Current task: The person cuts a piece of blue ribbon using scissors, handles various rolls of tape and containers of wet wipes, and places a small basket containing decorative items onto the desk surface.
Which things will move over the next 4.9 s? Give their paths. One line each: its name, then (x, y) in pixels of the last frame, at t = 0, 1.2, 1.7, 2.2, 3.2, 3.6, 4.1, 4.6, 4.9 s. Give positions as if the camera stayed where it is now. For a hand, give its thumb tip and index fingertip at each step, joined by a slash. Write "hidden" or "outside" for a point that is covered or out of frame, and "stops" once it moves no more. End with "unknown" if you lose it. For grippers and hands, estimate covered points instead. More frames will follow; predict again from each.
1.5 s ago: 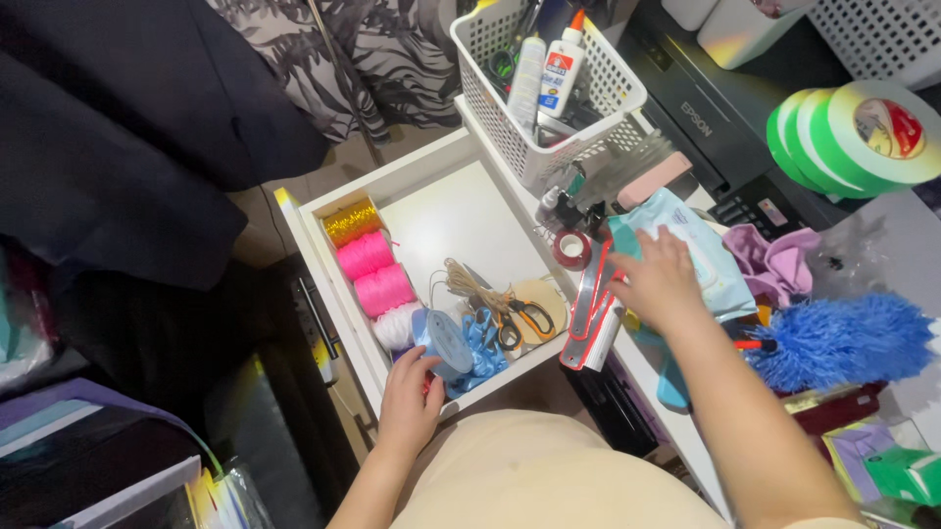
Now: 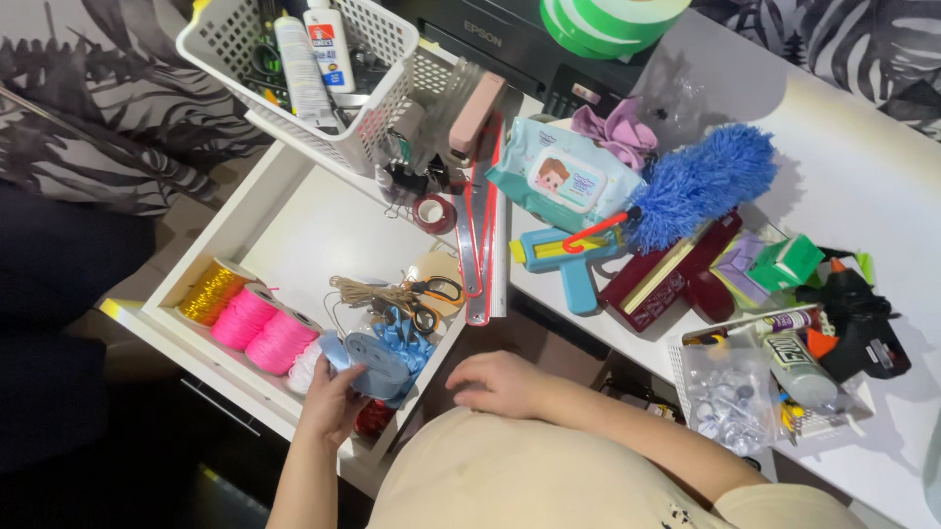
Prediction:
light blue ribbon spool: (370, 364) (388, 374) (381, 391) (347, 419) (363, 408) (377, 405) (411, 389) (403, 363) (410, 376)
left hand: (361, 365)/(346, 343) (384, 389)/(382, 380) (391, 398)/(388, 392) (360, 412)/(362, 401) (351, 388)/(348, 380) (359, 383)/(359, 400) (374, 379)/(373, 388) (380, 378)/(356, 350) (404, 375)/(367, 360)
right hand: (460, 401)/(450, 388) (407, 410)/(403, 363) (405, 401)/(405, 390) (381, 413)/(378, 407) (382, 400)/(374, 395) (395, 401)/(391, 393) (417, 366)/(399, 361) (408, 359)/(396, 347) (409, 378)/(392, 360)

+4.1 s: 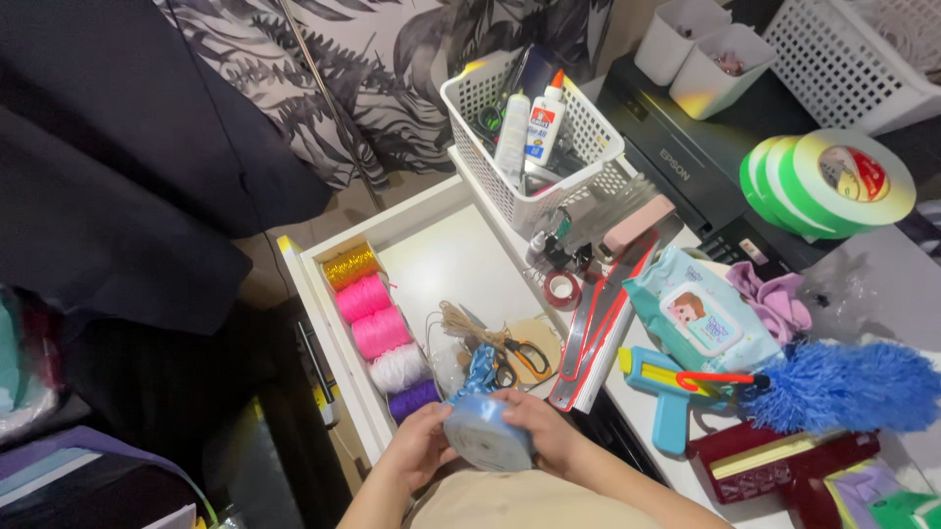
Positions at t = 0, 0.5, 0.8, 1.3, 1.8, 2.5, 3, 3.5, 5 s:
light blue ribbon spool: (487, 433) (495, 409) (490, 423) (458, 405) (433, 363) (417, 309) (393, 252) stops
orange and black scissors: (513, 354) (513, 354) (513, 354) (513, 354) (513, 354) (513, 354) (513, 354) (513, 354) (484, 340)
crumpled blue satin ribbon: (481, 370) (481, 370) (481, 370) (481, 370) (481, 370) (481, 370) (481, 370) (454, 413) (358, 460)
left hand: (453, 406)/(448, 413) (472, 409)/(462, 375) (487, 417)/(456, 386) (435, 405)/(420, 372) (391, 350)/(401, 326) (341, 338)/(317, 315) (403, 442)/(391, 403) (414, 444)/(402, 404) (332, 445)/(346, 439)
right hand: (503, 415)/(484, 403) (496, 405)/(487, 389) (488, 422)/(477, 398) (471, 344)/(454, 342) (442, 366)/(437, 331) (425, 297)/(428, 279) (398, 249)/(426, 245) (479, 409)/(463, 394) (507, 361)/(499, 332)

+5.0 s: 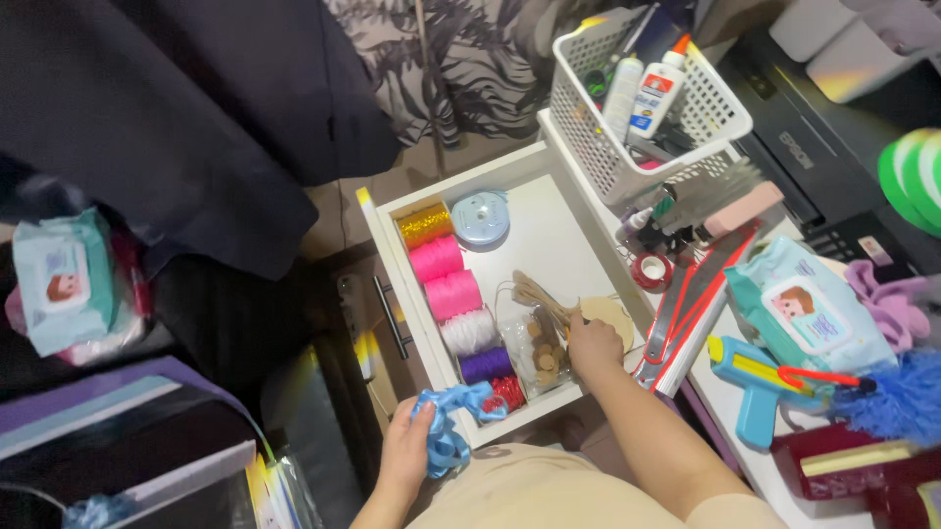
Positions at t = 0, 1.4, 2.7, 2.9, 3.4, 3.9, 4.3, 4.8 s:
beige KG ribbon spool: (607, 323) (607, 323) (530, 277) (525, 266) (508, 300) (543, 390) (532, 332) (519, 359)
orange and black scissors: (566, 316) (697, 279) (701, 298) stops
crumpled blue satin ribbon: (453, 422) (552, 381) (542, 389) stops
left hand: (428, 404)/(436, 399) (531, 382)/(512, 362) (551, 349)/(533, 312) (526, 353)/(520, 344) (463, 353)/(458, 349) (496, 373)/(497, 372) (464, 342)/(462, 321) (506, 364)/(487, 320)
right hand: (587, 340)/(578, 310) (683, 287)/(710, 277) (567, 273)/(565, 275) (566, 270)/(565, 274) (542, 292)/(543, 301) (577, 366)/(577, 370) (574, 337)/(576, 337) (552, 354)/(565, 351)

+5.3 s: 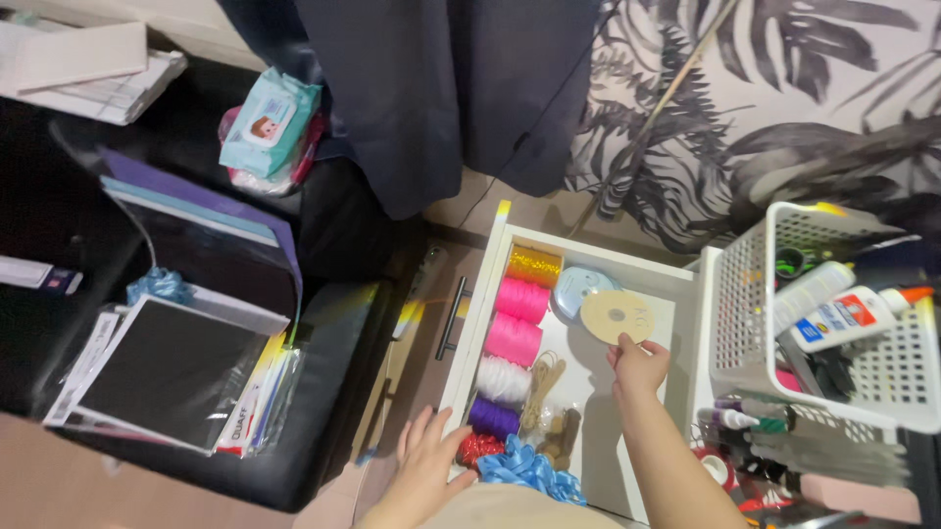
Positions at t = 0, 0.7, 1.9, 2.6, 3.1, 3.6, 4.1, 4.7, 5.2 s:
beige KG ribbon spool: (616, 316) (592, 293) stops
crumpled blue satin ribbon: (529, 470) (529, 470) (536, 478) (488, 411) (594, 430) (567, 455) (575, 430) (578, 439) (583, 424)
bundle of jute twine: (540, 389) (541, 391) (605, 437) (553, 355) stops
left hand: (473, 475)/(469, 433) (454, 473)/(453, 444) (497, 473)/(511, 463) (448, 445)/(456, 431) (512, 422)/(508, 385) (533, 454)/(570, 418) (569, 465)/(572, 393) (546, 423)/(551, 416) (554, 462)/(562, 436)
right hand: (626, 336)/(645, 343) (520, 390)/(531, 378) (596, 458)/(603, 449) (527, 373)/(523, 371) (595, 456)/(602, 434) (580, 478)/(588, 449) (585, 455)/(595, 439) (606, 470)/(612, 463) (602, 434)/(615, 435)

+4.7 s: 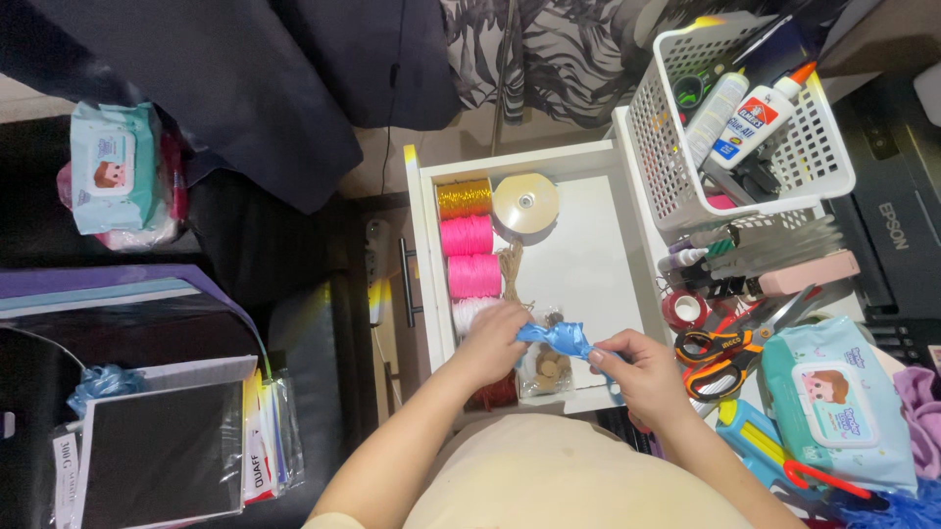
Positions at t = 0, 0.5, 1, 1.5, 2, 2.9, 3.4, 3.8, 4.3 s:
crumpled blue satin ribbon: (562, 339) (562, 324) (527, 265) (528, 257) (527, 270) stops
left hand: (528, 339)/(530, 330) (549, 369)/(548, 343) (446, 413)/(446, 404) (442, 410)/(444, 396) (490, 395)/(498, 390) (519, 431)/(526, 416) (516, 431)/(517, 419) (526, 493)/(525, 482) outside
right hand: (593, 354)/(597, 347) (581, 324)/(593, 320) (528, 284)/(536, 295) (523, 276)/(525, 267) (624, 363)/(618, 368) (802, 389)/(802, 374) (660, 419)/(657, 388) (561, 467)/(545, 431) (539, 470)/(530, 441)

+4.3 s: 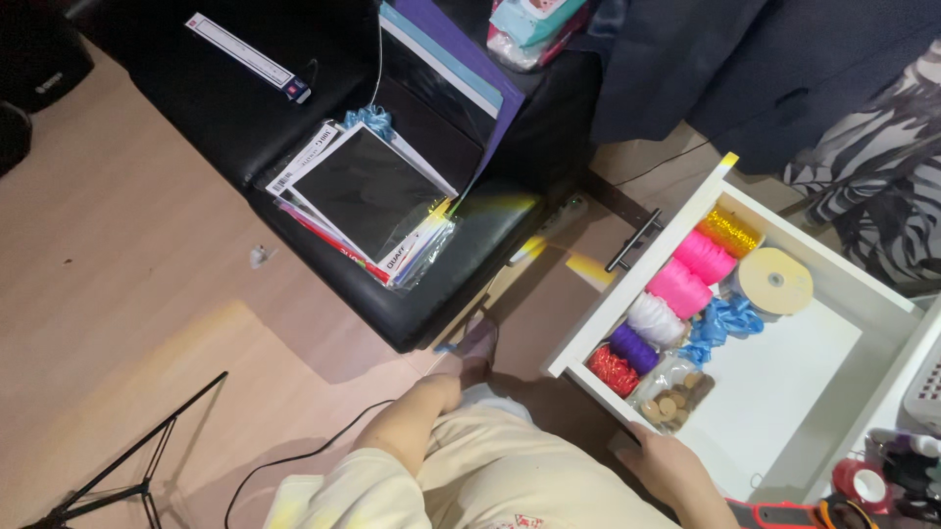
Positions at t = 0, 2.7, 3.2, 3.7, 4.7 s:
curly pale blue ribbon bow: (369, 121) hidden hidden (515, 185) (734, 477)
blue satin ribbon strip: hidden (288, 173) (321, 42) (483, 168) (696, 362)
left hand: (458, 399)/(455, 398) (354, 121)/(351, 125) (382, 94)/(367, 73) (458, 150)/(477, 151) (718, 334)/(722, 352)

